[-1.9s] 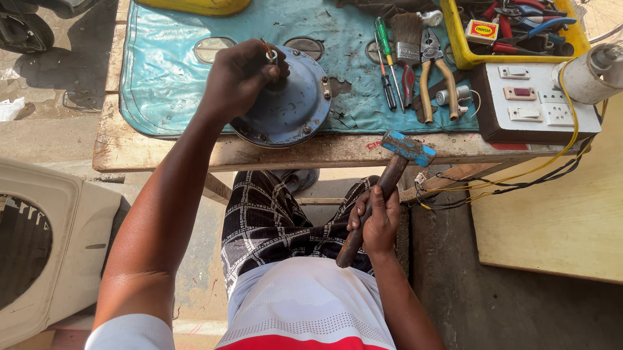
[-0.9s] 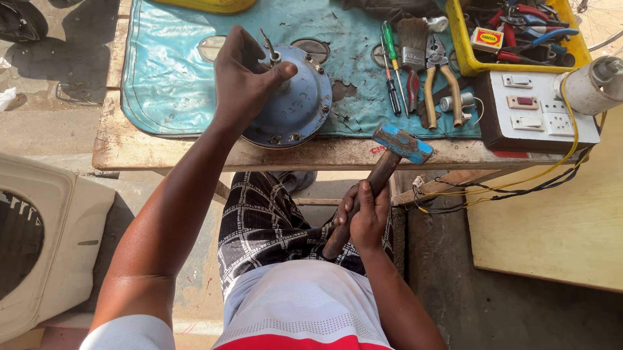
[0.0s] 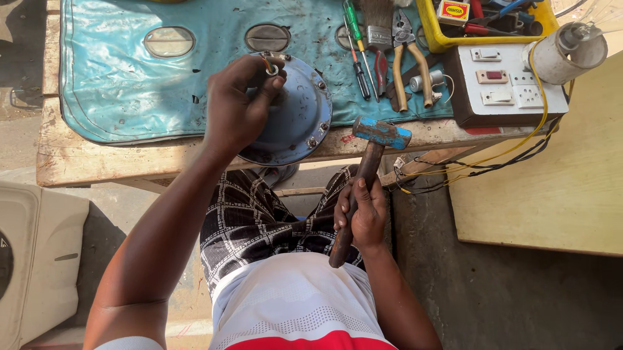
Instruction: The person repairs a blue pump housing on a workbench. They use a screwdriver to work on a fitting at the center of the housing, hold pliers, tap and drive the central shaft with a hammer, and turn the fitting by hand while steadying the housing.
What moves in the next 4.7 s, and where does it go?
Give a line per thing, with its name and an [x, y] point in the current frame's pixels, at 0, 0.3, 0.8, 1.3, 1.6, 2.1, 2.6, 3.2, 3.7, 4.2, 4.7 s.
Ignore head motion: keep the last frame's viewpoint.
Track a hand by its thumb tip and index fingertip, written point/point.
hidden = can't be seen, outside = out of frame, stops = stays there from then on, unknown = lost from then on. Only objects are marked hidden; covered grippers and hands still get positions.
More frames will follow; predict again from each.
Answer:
round blue pump housing with central shaft: [277, 110] [273, 110] [269, 103] [266, 102] [269, 103] [271, 104] [262, 96] [266, 99] [266, 100] [267, 95] [258, 92]
blue-headed hammer with wooden handle: [364, 181] [422, 183] [387, 180] [394, 183] [376, 176] [331, 178] [372, 191] [374, 183] [411, 186] [372, 172] [331, 125]
left hand: [279, 79]/[275, 73] [275, 84]/[269, 76] [270, 76]/[272, 76] [268, 73]/[253, 71] [276, 71]/[256, 72] [266, 73]/[263, 66] [257, 68]/[260, 59] [264, 66]/[259, 57] [273, 74]/[261, 67] [272, 60]/[248, 61] [290, 19]/[269, 50]
right hand: [363, 181]/[353, 183] [435, 181]/[414, 178] [377, 185]/[372, 183] [387, 183]/[380, 184] [374, 180]/[363, 180] [324, 180]/[325, 172] [368, 189]/[361, 189] [372, 183]/[363, 185] [419, 183]/[401, 180] [367, 174]/[359, 177] [303, 118]/[329, 122]

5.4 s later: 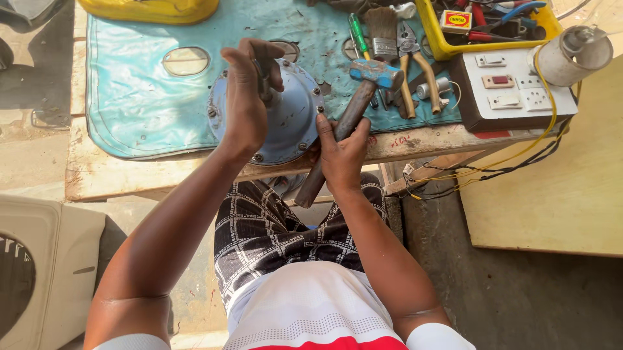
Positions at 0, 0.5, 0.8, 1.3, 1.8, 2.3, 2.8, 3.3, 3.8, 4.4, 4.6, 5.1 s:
round blue pump housing with central shaft: [267, 112] [267, 110] [266, 110] [269, 113] [270, 110] [269, 110] [266, 110] [263, 99] [260, 90] [255, 103] stops
blue-headed hammer with wooden handle: [344, 127] [340, 128] [339, 130] [341, 115] [348, 108] [345, 105] [343, 105] [341, 97] [338, 90] [331, 100] [331, 100] [355, 131]
left hand: [220, 61]/[277, 61] [284, 80]/[254, 77] [291, 65]/[274, 78] [296, 87]/[261, 85] [266, 31]/[291, 51] [255, 10]/[265, 74] outside/[268, 73] [206, 91]/[198, 86] [268, 52]/[246, 45] [289, 35]/[272, 61] [280, 68]/[244, 67] [261, 74]/[259, 57]
right hand: [319, 115]/[341, 121] [317, 115]/[338, 124] [315, 109]/[338, 121] [318, 98]/[342, 104] [322, 90]/[345, 99] [320, 89]/[343, 101] [320, 90]/[343, 101] [194, 115]/[219, 101] [316, 78]/[345, 63] [308, 93]/[329, 97] [309, 96]/[328, 95] [353, 123]/[349, 128]

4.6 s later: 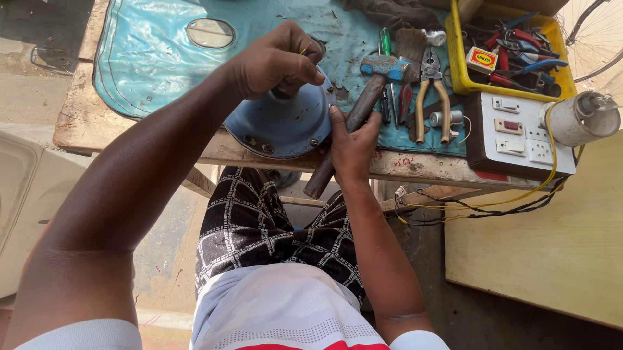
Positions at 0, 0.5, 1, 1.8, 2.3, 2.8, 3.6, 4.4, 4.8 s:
blue-headed hammer with wooden handle: [354, 120] [373, 159] [389, 203] [372, 204] [382, 203] [378, 208] [393, 201] [342, 156] [331, 147]
left hand: [314, 78]/[277, 68] [294, 80]/[295, 61] [305, 78]/[290, 71] [285, 68]/[296, 61] [290, 79]/[264, 59] [282, 73]/[286, 67] [285, 78]/[277, 75] [318, 56]/[295, 55] [306, 82]/[271, 64]
right hand: [334, 110]/[352, 114] [375, 151]/[368, 153] [399, 199]/[380, 198] [374, 197]/[363, 200] [387, 200]/[373, 203] [382, 203]/[370, 204] [402, 195]/[385, 199] [313, 145]/[336, 144] [307, 133]/[331, 136]

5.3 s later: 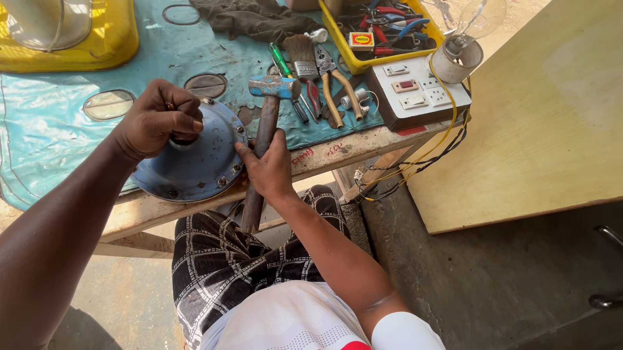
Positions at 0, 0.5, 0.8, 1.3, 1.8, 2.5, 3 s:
blue-headed hammer with wooden handle: [264, 146] [278, 148] [307, 198] [357, 187] [292, 192] [310, 178] [307, 191]
left hand: [205, 123]/[165, 115] [192, 117]/[197, 106] [185, 115]/[194, 109] [187, 118]/[186, 112] [189, 114]/[162, 117] [178, 120]/[173, 114] [175, 119]/[169, 113]
right hand: [234, 141]/[259, 140] [256, 137]/[270, 140] [307, 185]/[299, 192] [367, 174]/[353, 177] [285, 188]/[284, 186] [304, 167]/[300, 169] [302, 178]/[299, 182]

